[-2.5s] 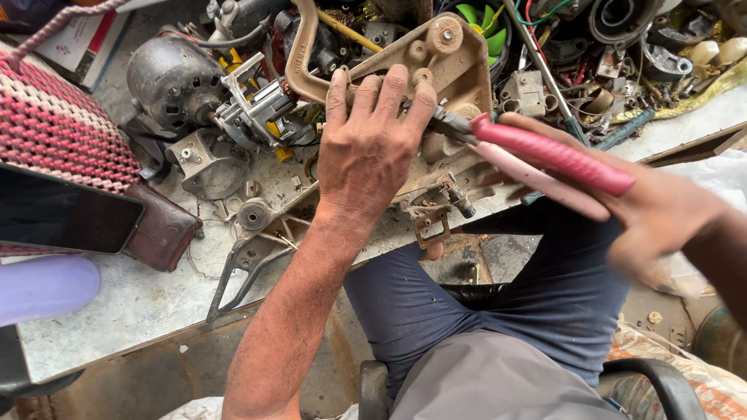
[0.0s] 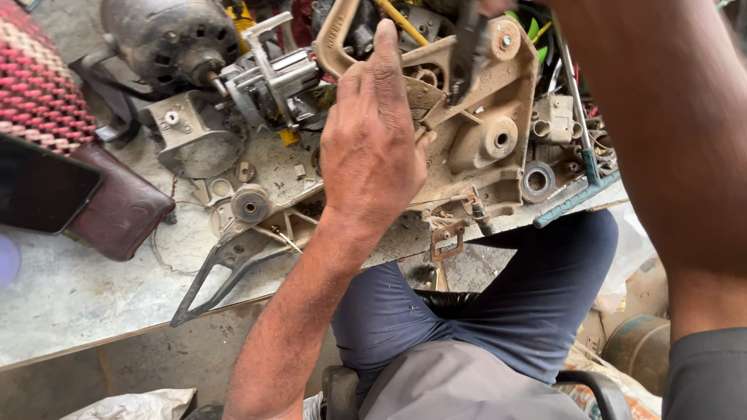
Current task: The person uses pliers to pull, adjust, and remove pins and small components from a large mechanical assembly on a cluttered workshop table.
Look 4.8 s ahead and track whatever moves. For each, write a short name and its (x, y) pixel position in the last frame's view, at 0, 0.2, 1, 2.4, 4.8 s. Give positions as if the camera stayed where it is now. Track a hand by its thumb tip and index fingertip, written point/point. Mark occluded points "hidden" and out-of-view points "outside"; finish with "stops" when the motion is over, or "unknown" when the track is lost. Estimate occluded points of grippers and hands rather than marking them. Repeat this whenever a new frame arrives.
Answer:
red and pink handled pliers: (470, 35) (535, 47) (563, 133) hidden hidden
left hand: (395, 116)/(377, 24) (398, 115)/(377, 25) (396, 106)/(382, 25) (405, 101)/(380, 22) (398, 122)/(360, 10)
right hand: outside outside (694, 172)/(669, 130) unknown

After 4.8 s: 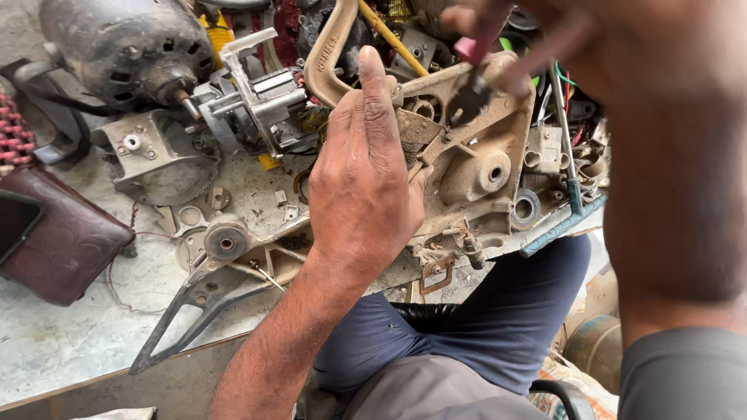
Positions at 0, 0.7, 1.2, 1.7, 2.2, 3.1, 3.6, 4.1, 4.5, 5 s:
red and pink handled pliers: hidden (605, 131) (620, 158) (589, 293) (545, 321) (530, 177) (574, 165) (520, 187) (559, 184) (530, 167)
left hand: (388, 155)/(356, 57) (423, 169)/(373, 67) (434, 181)/(402, 79) (495, 262)/(500, 240) (508, 295)/(520, 279) (464, 242)/(414, 167) stops

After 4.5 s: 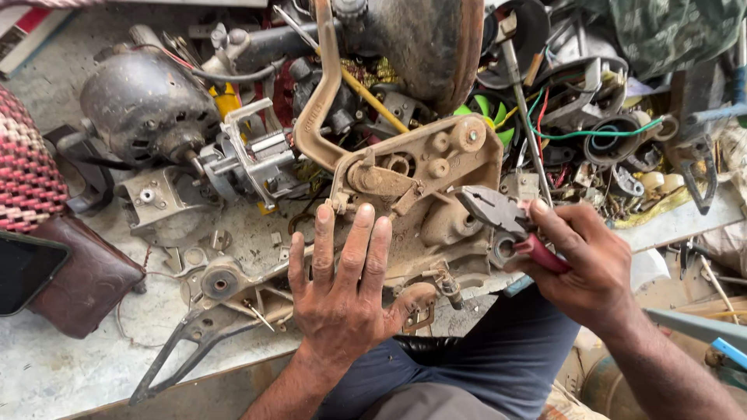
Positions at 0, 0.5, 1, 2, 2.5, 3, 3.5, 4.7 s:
red and pink handled pliers: (525, 239) (496, 222) (498, 226) (527, 214) (523, 233) (502, 225) (490, 217) (488, 236)
left hand: (432, 292)/(384, 224) (431, 292)/(385, 223) (423, 294)/(381, 224) (415, 299)/(376, 226) (418, 300)/(380, 229) (418, 299)/(379, 230) (420, 296)/(379, 227) (421, 303)/(378, 227)
right hand: (501, 266)/(516, 206) (510, 256)/(503, 193) (515, 259)/(503, 195) (530, 268)/(509, 217) (522, 278)/(514, 248) (527, 264)/(526, 232) (511, 246)/(532, 221) (482, 279)/(492, 263)

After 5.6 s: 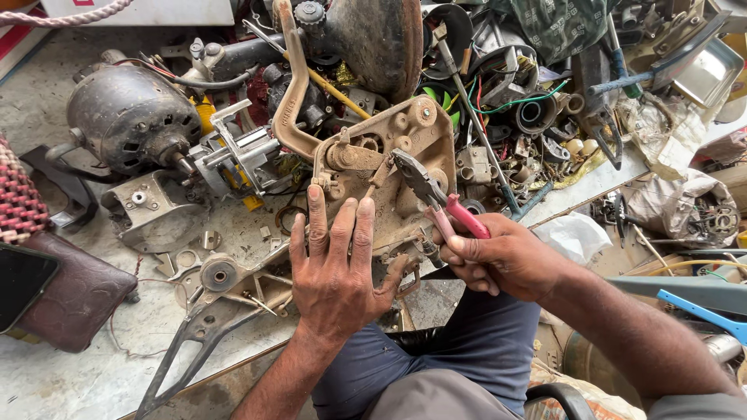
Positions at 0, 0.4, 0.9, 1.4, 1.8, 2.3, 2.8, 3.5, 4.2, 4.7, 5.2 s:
red and pink handled pliers: (446, 208) (452, 201) (462, 176) (467, 171) (467, 175) (460, 161) (441, 151) (439, 143) (406, 146) hidden hidden
dusty metal bracket assembly with pedal lever: (376, 201) (376, 201) (376, 201) (376, 201) (376, 201) (376, 201) (376, 201) (376, 201) (376, 201) (367, 193) (369, 187)
left hand: (408, 254)/(365, 199) (408, 255)/(364, 201) (408, 251)/(368, 202) (407, 251)/(370, 201) (409, 251)/(371, 200) (403, 252)/(369, 199) (389, 250)/(352, 192) (391, 258)/(353, 193) (393, 256)/(352, 206) (374, 157)/(390, 95) (400, 136)/(402, 113)
right hand: (451, 239)/(441, 242) (454, 237)/(447, 230) (473, 211)/(462, 179) (486, 205)/(472, 174) (487, 203)/(476, 180) (486, 181)/(509, 164) (489, 190)/(518, 176) (453, 143)/(497, 104) (448, 154)/(476, 125) unknown

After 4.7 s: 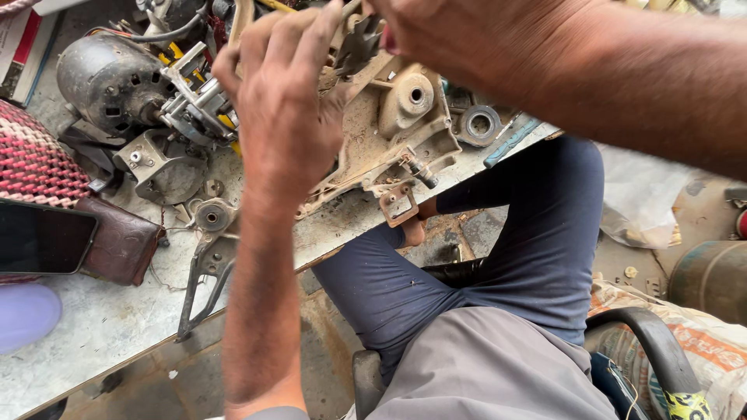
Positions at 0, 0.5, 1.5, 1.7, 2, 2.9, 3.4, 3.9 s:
red and pink handled pliers: hidden hidden outside outside (275, 71) outside (362, 25) (353, 17)
dusty metal bracket assembly with pedal lever: (356, 126) (352, 120) (356, 129) (362, 133) (372, 152) (362, 125) (361, 131) (363, 124)
left hand: (348, 85)/(329, 10) (364, 54)/(353, 26) (376, 60)/(359, 19) (375, 73)/(356, 35) (355, 82)/(335, 40) (326, 30)/outside (361, 34)/outside (362, 31)/outside

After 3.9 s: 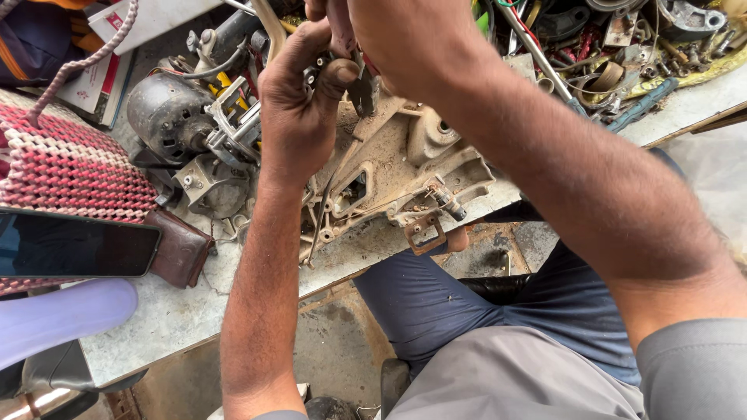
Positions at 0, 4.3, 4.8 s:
left hand: (355, 74)/(355, 32) (362, 73)/(353, 43) (350, 87)/(346, 45)

